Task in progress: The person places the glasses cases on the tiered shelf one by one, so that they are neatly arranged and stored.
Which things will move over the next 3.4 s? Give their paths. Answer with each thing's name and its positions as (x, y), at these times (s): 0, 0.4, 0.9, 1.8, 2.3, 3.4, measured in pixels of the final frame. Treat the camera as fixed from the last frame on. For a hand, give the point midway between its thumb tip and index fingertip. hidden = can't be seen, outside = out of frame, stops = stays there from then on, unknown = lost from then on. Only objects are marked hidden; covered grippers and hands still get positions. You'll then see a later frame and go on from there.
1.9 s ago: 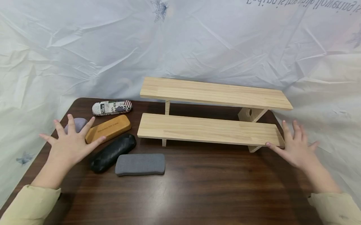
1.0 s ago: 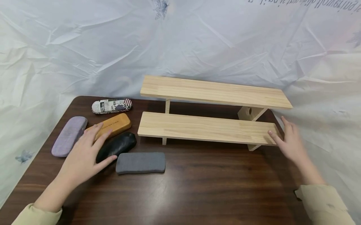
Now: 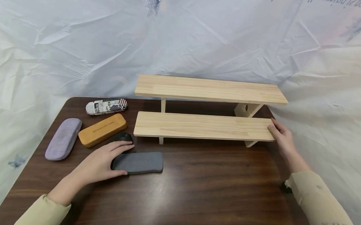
gray rectangular glasses case: (138, 162) (138, 163) (139, 163) (154, 147) (165, 118) (181, 84)
left hand: (130, 161) (130, 163) (131, 163) (146, 147) (156, 119) (174, 80)

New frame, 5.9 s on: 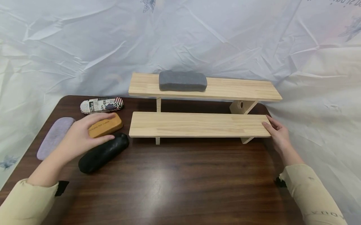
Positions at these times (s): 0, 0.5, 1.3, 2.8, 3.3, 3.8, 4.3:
black oval glasses case: (104, 153) (104, 153) (105, 151) (145, 150) (182, 134) (213, 122) (234, 101)
left hand: (114, 127) (107, 146) (107, 152) (146, 150) (182, 133) (212, 121) (232, 102)

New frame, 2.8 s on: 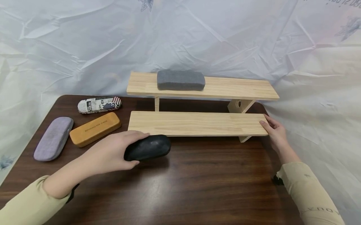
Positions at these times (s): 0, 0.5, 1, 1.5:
black oval glasses case: (143, 149) (180, 133) (211, 121) (232, 100)
left hand: (144, 149) (181, 132) (210, 119) (230, 101)

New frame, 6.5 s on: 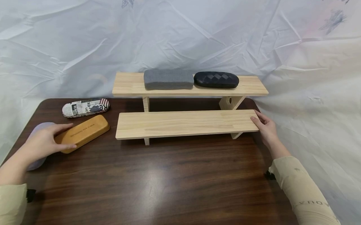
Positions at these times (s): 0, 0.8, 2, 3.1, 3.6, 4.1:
orange-tan glasses case: (82, 134) (81, 135) (91, 125) (143, 121) stops
left hand: (73, 137) (70, 139) (79, 130) (132, 122) (133, 122) (118, 123)

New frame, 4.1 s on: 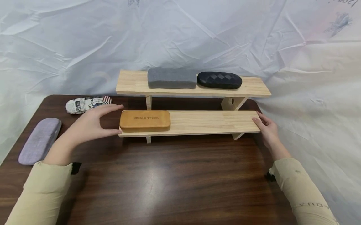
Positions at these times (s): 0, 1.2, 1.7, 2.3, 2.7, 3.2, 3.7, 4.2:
lavender fabric glasses case: (40, 141) (40, 141) (40, 141) (40, 144) (42, 143) (47, 142) (63, 134) (96, 126)
left hand: (121, 120) (47, 130) (37, 132) (35, 138) (32, 140) (32, 142) (51, 135) (78, 130)

